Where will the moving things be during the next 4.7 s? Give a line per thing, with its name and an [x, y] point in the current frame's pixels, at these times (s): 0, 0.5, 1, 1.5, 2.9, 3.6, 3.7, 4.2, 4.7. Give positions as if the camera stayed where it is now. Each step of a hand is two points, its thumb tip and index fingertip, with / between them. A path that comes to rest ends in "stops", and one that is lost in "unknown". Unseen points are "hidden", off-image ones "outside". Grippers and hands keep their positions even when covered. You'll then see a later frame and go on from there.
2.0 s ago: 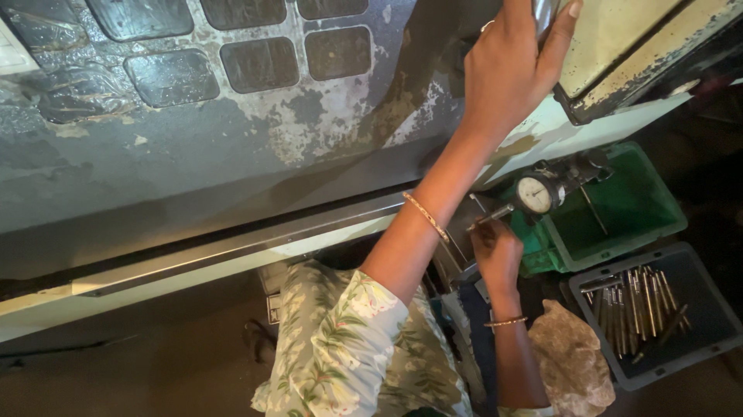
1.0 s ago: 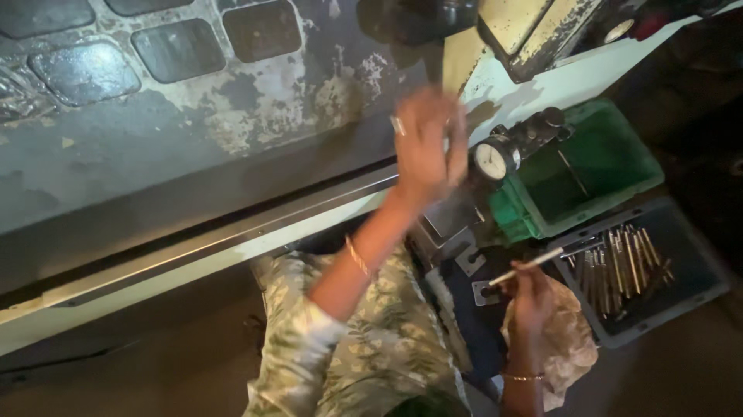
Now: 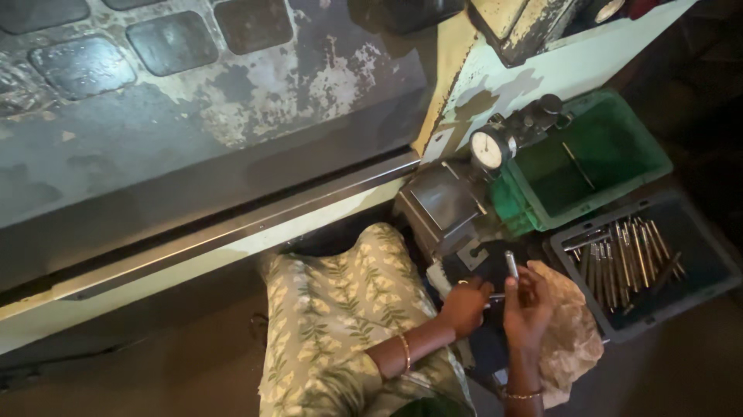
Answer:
machined steel rod: [513, 271] [455, 271] [418, 278] [431, 283] [501, 302] [537, 300] [527, 296] [464, 274] [390, 283]
dark slotted snap gauge: [490, 297] [430, 268] [417, 272] [433, 278] hidden [496, 292] stops
light slotted snap gauge: [472, 255] [472, 255] [472, 255] [472, 255] [472, 255] [480, 259] [483, 258] [424, 272] [378, 277]
left hand: [483, 307]/[488, 293] [412, 251]/[425, 268] [401, 248]/[416, 269] [421, 250]/[427, 273] [512, 279]/[501, 301] [478, 268]/[467, 248] [475, 273]/[471, 255] [413, 253]/[424, 260] [375, 255]/[389, 263]
right hand: [511, 281]/[520, 268] [459, 277]/[457, 270] [427, 282]/[424, 275] [439, 279]/[439, 292] [490, 306]/[488, 322] [516, 303]/[519, 309] [514, 303]/[516, 304] [470, 283]/[468, 270] [399, 286]/[402, 276]

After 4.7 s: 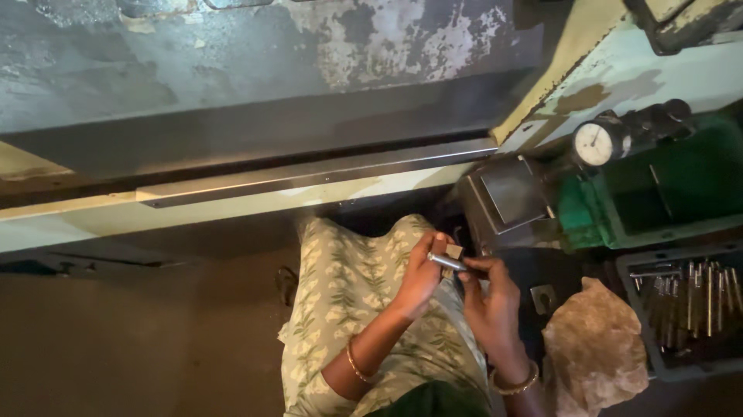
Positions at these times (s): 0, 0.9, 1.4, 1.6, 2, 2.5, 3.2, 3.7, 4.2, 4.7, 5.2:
machined steel rod: [456, 265] [454, 264] [454, 264] [455, 265] [456, 265] [453, 268] [478, 280] [708, 205] hidden hidden hidden
light slotted snap gauge: [452, 257] [448, 260] [449, 261] [451, 261] [451, 260] [453, 261] [484, 274] [530, 279] [518, 280] stops
left hand: [443, 234]/[453, 245] [439, 234]/[447, 247] [441, 233]/[448, 249] [442, 235]/[450, 249] [442, 236]/[450, 250] [444, 237]/[453, 252] [477, 253]/[481, 264] [516, 288]/[526, 260] [390, 286]/[397, 279] [243, 286]/[241, 284] [256, 292]/[254, 289]
right hand: [465, 270]/[471, 261] [462, 273]/[471, 263] [464, 272]/[471, 263] [464, 273]/[471, 264] [463, 274]/[471, 264] [465, 276]/[468, 270] [476, 290]/[477, 276] [691, 219]/[700, 218] [677, 176]/[681, 179] [628, 182]/[635, 185] [607, 168]/[611, 175]

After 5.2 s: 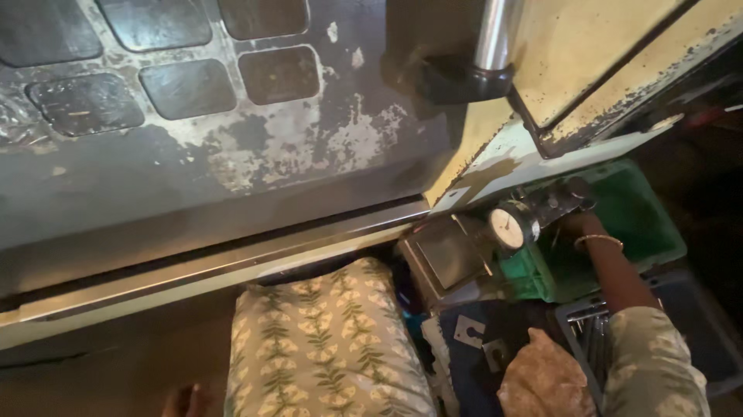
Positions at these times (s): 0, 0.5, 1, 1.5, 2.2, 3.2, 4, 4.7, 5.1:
plain steel rod: hidden hidden hidden hidden hidden hidden [406, 153] outside outside
left hand: [195, 370]/[193, 365] [197, 370]/[195, 366] [202, 368]/[197, 363] [207, 372]/[204, 366] [200, 382]/[202, 378] [274, 339]/[276, 333] [242, 322]/[241, 308] [287, 216]/[272, 186] outside
right hand: [538, 217]/[542, 222] [563, 252]/[575, 250] [508, 222]/[512, 209] [510, 232]/[516, 220] [544, 237]/[551, 224] [580, 314]/[592, 315] [494, 202]/[437, 160] outside outside

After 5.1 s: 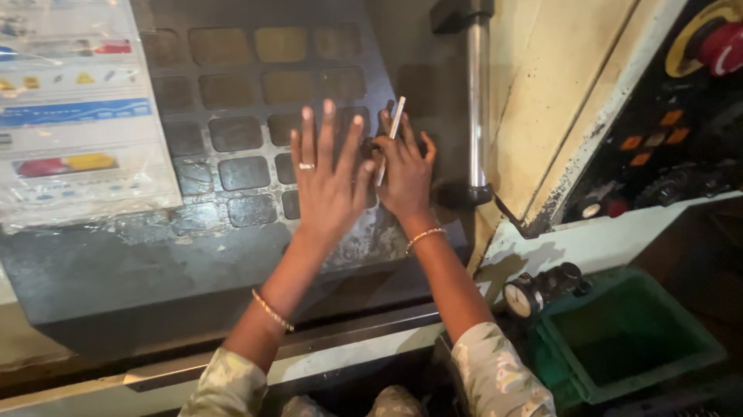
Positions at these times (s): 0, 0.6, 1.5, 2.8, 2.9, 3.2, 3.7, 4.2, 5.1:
plain steel rod: [390, 140] [387, 151] [390, 156] stops
left hand: [366, 162]/[355, 121] [358, 167]/[345, 134] stops
right hand: [377, 152]/[377, 142] [373, 158]/[376, 151] [375, 161]/[378, 156] stops

